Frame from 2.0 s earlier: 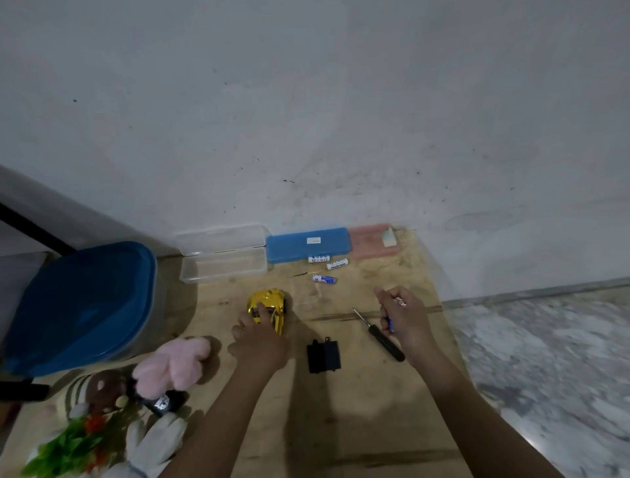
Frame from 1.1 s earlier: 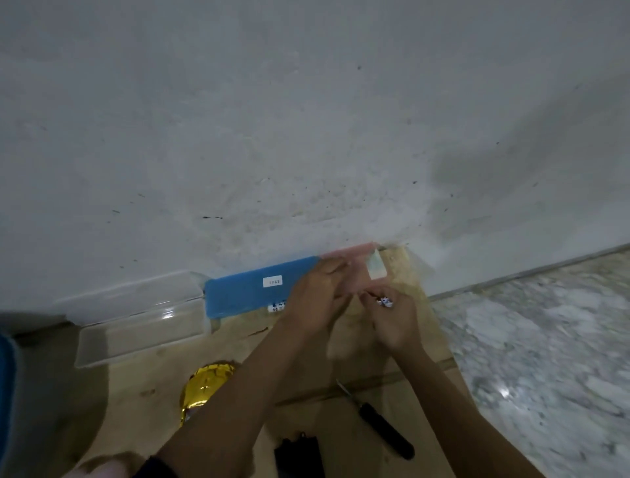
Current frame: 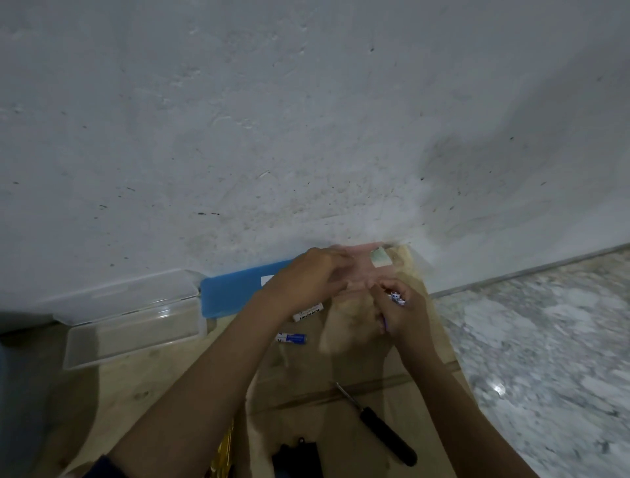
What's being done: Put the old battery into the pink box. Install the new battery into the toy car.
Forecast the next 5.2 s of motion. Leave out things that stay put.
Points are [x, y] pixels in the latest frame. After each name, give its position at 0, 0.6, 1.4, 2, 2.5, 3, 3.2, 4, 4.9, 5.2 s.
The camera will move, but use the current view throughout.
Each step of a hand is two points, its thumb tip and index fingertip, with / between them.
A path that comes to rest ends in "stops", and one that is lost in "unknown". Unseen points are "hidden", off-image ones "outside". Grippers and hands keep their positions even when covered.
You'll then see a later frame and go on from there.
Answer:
gold toy car: [223, 450] [223, 450] [223, 450] [223, 450] [199, 428] [170, 434] [171, 437] outside outside outside
bunch of blue-and-white batteries: [395, 301] [353, 266] stops
blue-and-white battery: [290, 338] [290, 338] hidden hidden [286, 339] [223, 351] [217, 352] [188, 397] [67, 438] [72, 392]
left hand: [349, 280]/[356, 252] [348, 256]/[357, 242] [354, 285]/[363, 261] [324, 336]/[330, 309] [242, 427]/[192, 376] [167, 398]/[148, 341] [154, 398]/[128, 313] outside/[34, 316] outside outside
right hand: [370, 282]/[369, 290] [366, 281]/[368, 276] [382, 283]/[382, 272] [384, 281]/[386, 272] [292, 342]/[284, 324] [219, 354]/[214, 328] [208, 350]/[227, 322] [197, 368]/[260, 374] [111, 436]/[105, 369] [100, 381]/[113, 320]

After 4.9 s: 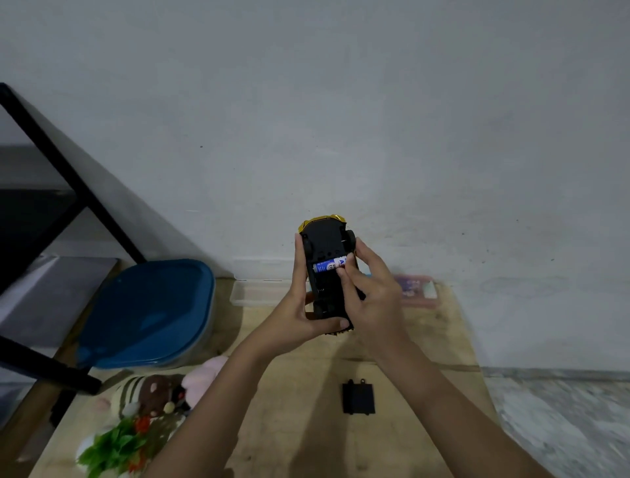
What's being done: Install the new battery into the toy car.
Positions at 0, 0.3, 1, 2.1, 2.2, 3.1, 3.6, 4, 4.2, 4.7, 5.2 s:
gold toy car: [330, 275] [309, 275] [297, 291] [338, 276] [339, 280] [291, 296] [299, 288] [315, 271] [320, 266] [332, 252] [326, 253]
blue-and-white battery: [331, 264] [310, 267] [295, 283] [333, 266] [334, 271] [288, 289] [297, 280] [314, 264] [319, 259] [329, 243] [325, 244]
white battery: hidden hidden [374, 310] [332, 275] [332, 280] [290, 295] [298, 287] [316, 271] [322, 267] [332, 252] [329, 253]
white battery: [358, 300] [358, 300] [358, 300] hidden hidden [356, 300] [345, 296] [327, 274] [331, 275] [334, 263] [331, 265]
left hand: [344, 319]/[299, 232] [326, 316]/[284, 237] [306, 324]/[276, 263] [343, 313]/[320, 236] [343, 318]/[322, 241] [298, 330]/[272, 270] [307, 320]/[277, 261] [327, 304]/[290, 242] [332, 301]/[293, 235] [338, 274]/[300, 216] [315, 248]/[301, 215]
right hand: [342, 269]/[339, 251] [322, 264]/[323, 248] [380, 315]/[373, 306] [335, 279]/[326, 272] [332, 284]/[324, 282] [363, 311]/[356, 298] [346, 291]/[345, 287] [330, 271]/[336, 267] [336, 273]/[344, 271] [345, 257]/[350, 237] [340, 262]/[350, 239]

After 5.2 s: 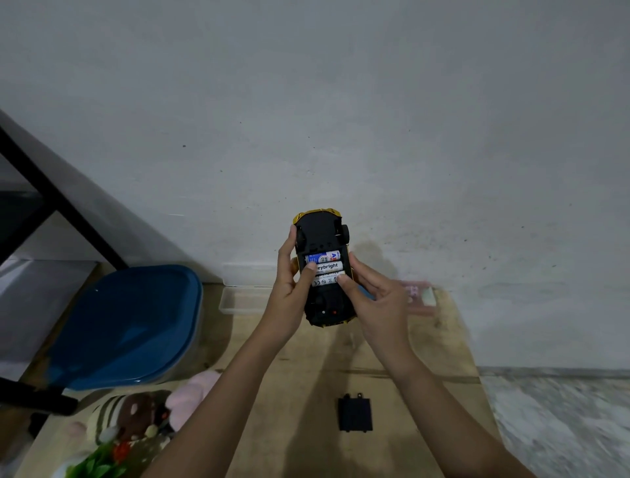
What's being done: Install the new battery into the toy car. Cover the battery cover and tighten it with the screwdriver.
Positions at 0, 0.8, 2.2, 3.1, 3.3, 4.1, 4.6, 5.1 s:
gold toy car: [324, 267] [327, 275] [322, 352] [305, 384] [313, 369] [364, 365] stops
blue-and-white battery: [323, 257] [325, 265] [318, 341] [301, 371] [309, 357] hidden hidden hidden
white battery: [327, 267] [329, 276] [321, 352] [303, 383] [313, 368] hidden hidden hidden
white battery: [329, 279] [330, 287] [324, 363] [307, 395] [316, 382] hidden hidden hidden
black battery cover: [354, 413] [354, 413] [354, 413] [363, 401] [380, 348] [368, 369] [368, 363] [370, 363]
left hand: [312, 260]/[297, 225] [315, 267]/[302, 230] [338, 399]/[289, 313] [327, 435]/[269, 340] [329, 418]/[277, 323] [376, 423]/[325, 302] [382, 423]/[330, 300] [356, 358]/[323, 297]
right hand: [339, 277]/[349, 251] [343, 288]/[347, 264] [373, 410]/[369, 393] [378, 396]/[380, 395] [400, 339]/[403, 337] [381, 342]/[387, 342] [389, 339]/[389, 336] [379, 342]/[389, 333]

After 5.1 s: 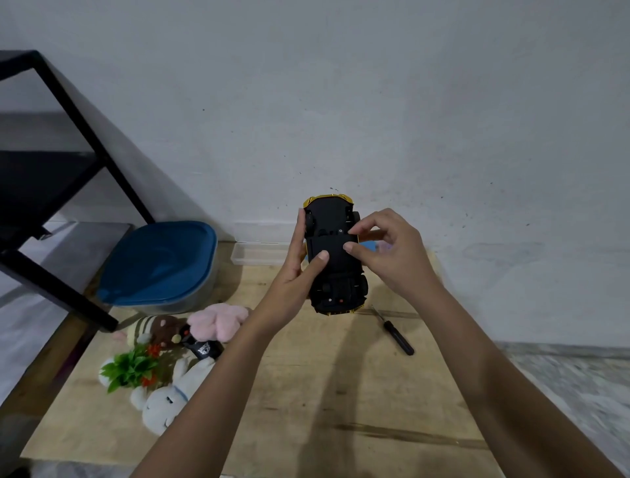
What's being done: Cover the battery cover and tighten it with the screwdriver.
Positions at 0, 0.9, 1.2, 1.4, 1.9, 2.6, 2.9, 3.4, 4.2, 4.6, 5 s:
gold toy car: [334, 254] [324, 261] [322, 267] [317, 266] [315, 269] [325, 263] [328, 264] [333, 264] [336, 255] [329, 272] [321, 294]
black battery cover: [335, 252] [323, 258] [322, 255] [333, 244] [336, 239] [332, 252] [327, 259] [332, 260] [336, 254] [329, 271] [321, 291]
left hand: [325, 251]/[300, 204] [318, 258]/[292, 213] [325, 275]/[289, 221] [314, 270]/[283, 223] [325, 274]/[291, 225] [340, 291]/[295, 220] [345, 298]/[299, 221] [347, 297]/[305, 218] [327, 248]/[306, 208] [322, 264]/[302, 227] [314, 287]/[294, 253]
right hand: [344, 241]/[350, 233] [339, 235]/[338, 237] [344, 235]/[340, 238] [353, 229]/[349, 232] [357, 226]/[353, 228] [350, 235]/[345, 238] [345, 237]/[342, 241] [347, 238]/[344, 243] [351, 240]/[355, 238] [360, 264]/[366, 266] [395, 350]/[406, 340]

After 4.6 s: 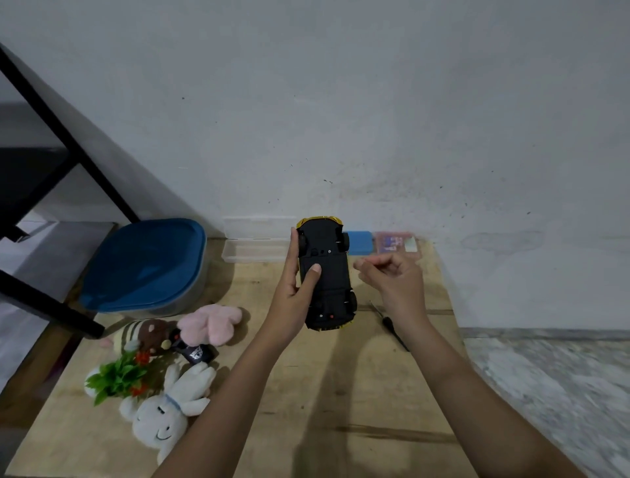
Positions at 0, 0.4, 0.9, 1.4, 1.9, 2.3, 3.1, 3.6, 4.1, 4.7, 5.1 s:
gold toy car: [325, 273] [317, 295] [309, 265] [316, 233] [316, 233] [315, 233] [313, 232] [314, 231] [309, 224] [301, 227] [298, 231]
black battery cover: [325, 272] [317, 292] [309, 263] [317, 231] [316, 231] [315, 232] [314, 230] [315, 229] [310, 222] [302, 225] [298, 229]
black-handled screwdriver: [392, 329] [394, 328] [390, 259] [371, 191] [364, 194] [364, 195] [355, 189] [358, 188] [354, 185] [343, 184] [335, 184]
left hand: [317, 264]/[295, 225] [309, 287]/[287, 252] [303, 258]/[277, 223] [318, 221]/[283, 179] [316, 221]/[282, 179] [314, 223]/[280, 181] [309, 223]/[277, 182] [312, 220]/[279, 180] [307, 216]/[273, 174] [300, 218]/[265, 176] [298, 223]/[262, 179]
right hand: [358, 263]/[364, 265] [395, 346]/[406, 336] [388, 265]/[394, 266] [367, 189]/[371, 184] [359, 190]/[363, 185] [358, 191]/[363, 186] [350, 182]/[355, 189] [351, 188]/[356, 183] [346, 182]/[351, 176] [337, 182]/[345, 174] [327, 177]/[341, 168]

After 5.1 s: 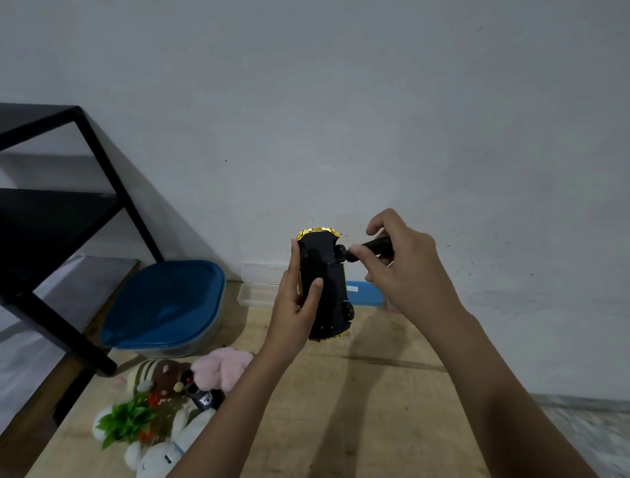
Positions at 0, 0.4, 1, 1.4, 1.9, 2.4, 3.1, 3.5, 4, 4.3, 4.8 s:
gold toy car: [324, 284] [324, 285] [325, 290] [328, 289] [337, 287] [337, 287] [337, 291] [332, 291] [342, 322] [342, 348] [364, 337]
black battery cover: [325, 282] [325, 283] [326, 288] [329, 287] [338, 285] [338, 285] [338, 289] [333, 289] [343, 320] hidden hidden
black-handled screwdriver: [368, 250] [366, 252] [372, 262] [376, 259] [385, 258] [387, 256] [385, 263] [378, 264] [411, 289] [427, 309] [436, 317]
left hand: [325, 277]/[295, 236] [324, 279]/[295, 238] [326, 282]/[296, 241] [329, 281]/[299, 241] [337, 279]/[309, 239] [336, 279]/[309, 238] [338, 282]/[309, 240] [332, 281]/[304, 241] [341, 318]/[329, 272] [350, 340]/[342, 305] [379, 344]/[370, 313]
right hand: [356, 240]/[368, 233] [355, 238]/[369, 242] [361, 251]/[367, 243] [364, 252]/[372, 245] [373, 245]/[385, 241] [370, 250]/[384, 244] [370, 253]/[381, 248] [371, 265]/[375, 257] [417, 278]/[413, 292] [436, 304]/[430, 311] [443, 315]/[438, 316]

